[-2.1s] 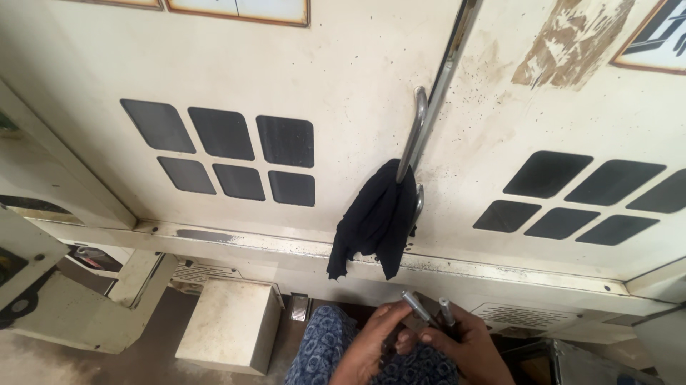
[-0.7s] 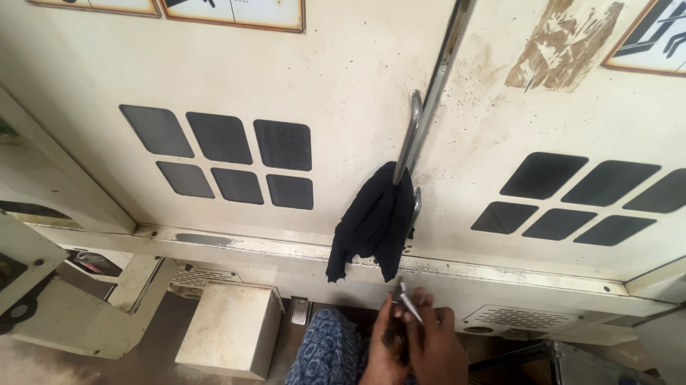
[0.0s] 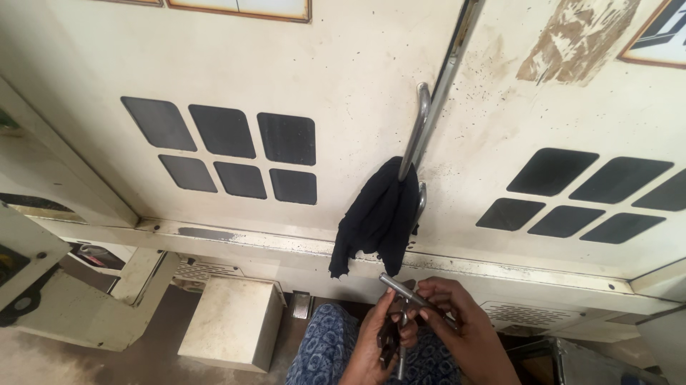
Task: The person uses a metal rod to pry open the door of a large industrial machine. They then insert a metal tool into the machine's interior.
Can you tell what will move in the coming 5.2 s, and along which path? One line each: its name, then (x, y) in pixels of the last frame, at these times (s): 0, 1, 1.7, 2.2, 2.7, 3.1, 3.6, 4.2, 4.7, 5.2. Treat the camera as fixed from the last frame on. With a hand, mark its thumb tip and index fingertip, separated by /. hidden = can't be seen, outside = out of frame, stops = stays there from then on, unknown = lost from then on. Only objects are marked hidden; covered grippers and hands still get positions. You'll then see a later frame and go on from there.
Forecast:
shiny steel rod: (403, 344) (402, 356) (414, 322) (419, 297) (391, 311) (415, 320) (547, 336) (595, 380) outside outside
shiny steel rod: (416, 299) (421, 306) (407, 291) (427, 298) (394, 308) (420, 319) (551, 336) (609, 382) outside outside
small flat metal snap gauge: (390, 329) (393, 335) (381, 327) (388, 325) (384, 293) (451, 320) (519, 346) (583, 372) (593, 379) (593, 379)
left hand: (387, 290)/(399, 310) (395, 292)/(412, 311) (370, 284)/(391, 289) (383, 282)/(392, 290) (368, 267)/(388, 275) (393, 284)/(414, 289) (461, 323)/(468, 323) (492, 349)/(497, 352) outside outside
right hand: (423, 313)/(418, 290) (418, 309)/(425, 317) (410, 305)/(408, 304) (401, 299)/(407, 311) (383, 318)/(390, 298) (412, 332)/(418, 306) (542, 345)/(548, 340) (567, 372)/(573, 371) outside outside

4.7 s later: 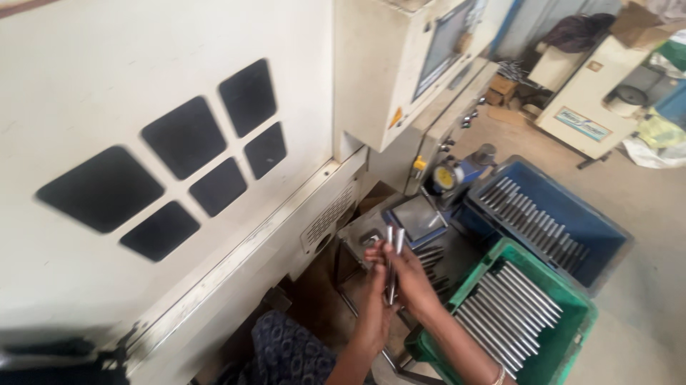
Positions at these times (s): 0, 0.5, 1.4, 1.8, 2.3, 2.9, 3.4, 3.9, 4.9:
shiny steel rod: (389, 264) (354, 292) (347, 322) (352, 323) (354, 323) (344, 300) (348, 289) (402, 238) (423, 208)
shiny steel rod: (398, 257) (418, 221) (422, 207) (423, 205) (422, 204) (383, 251) (343, 282) (325, 302) (331, 322)
left hand: (376, 269)/(385, 261) (359, 290)/(367, 289) (352, 318)/(359, 317) (358, 319)/(365, 319) (361, 322)/(366, 322) (350, 302)/(358, 298) (355, 295)/(363, 292) (335, 296)/(339, 284) (342, 316)/(346, 309)
right hand: (384, 247)/(373, 249) (405, 218)/(413, 223) (411, 221)/(414, 220) (414, 215)/(417, 214) (415, 213)/(418, 212) (378, 269)/(374, 264) (357, 295)/(349, 287) (398, 233)/(398, 227) (411, 223)/(416, 220)

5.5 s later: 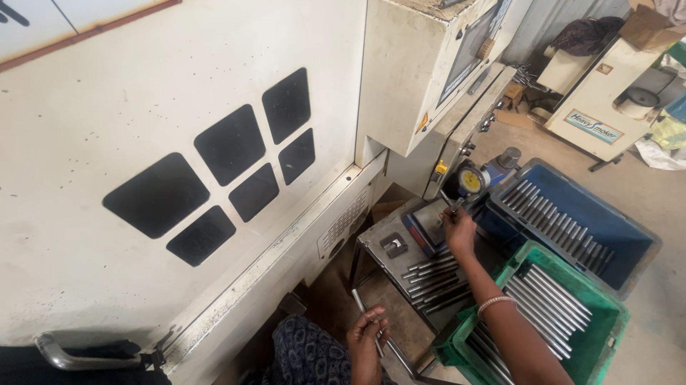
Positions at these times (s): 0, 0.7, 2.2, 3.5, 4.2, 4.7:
shiny steel rod: (451, 206) (450, 205) (542, 214) hidden (536, 211) (536, 211)
shiny steel rod: (368, 322) (365, 321) (538, 211) hidden (533, 208) (533, 208)
left hand: (378, 318)/(382, 311) (372, 321)/(378, 305) (411, 263)/(412, 261) (412, 247)/(405, 236) (411, 231)/(407, 208) (416, 240)/(403, 215)
right hand: (443, 215)/(448, 213) (442, 213)/(447, 211) (535, 203)/(535, 212) (516, 189)/(518, 185) (478, 194)/(482, 188) (475, 195)/(478, 192)

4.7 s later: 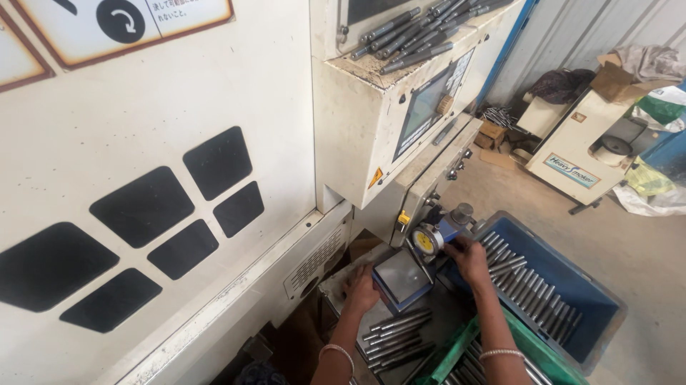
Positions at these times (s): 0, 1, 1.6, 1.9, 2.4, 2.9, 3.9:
pair of dark steel rods: hidden (412, 364) (414, 358) (405, 371) (326, 362) outside outside
left hand: (383, 291)/(372, 262) (398, 370)/(410, 353) (412, 361)/(405, 355) (408, 375)/(398, 374) (313, 384)/(321, 362) outside outside
right hand: (446, 246)/(449, 242) (424, 301)/(432, 296) (424, 293)/(432, 290) (427, 282)/(433, 280) (311, 367)/(299, 347) (243, 357)/(219, 374) outside

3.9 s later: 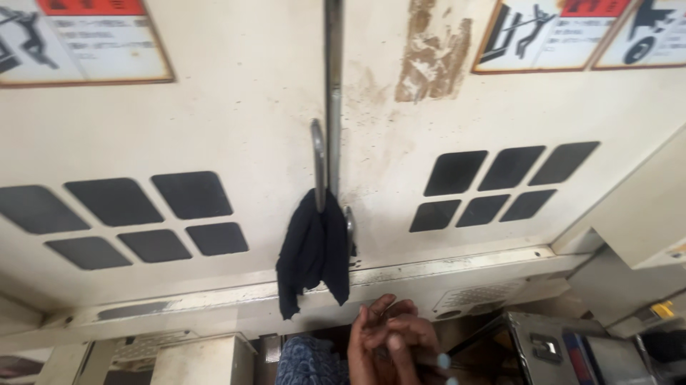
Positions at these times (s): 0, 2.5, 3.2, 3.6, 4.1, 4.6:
pair of dark steel rods: (434, 366) hidden (433, 286) (366, 251) (359, 234) (358, 234)
left hand: (368, 315)/(380, 296) (426, 330)/(428, 318) (315, 221)/(300, 202) (328, 168)/(334, 187) stops

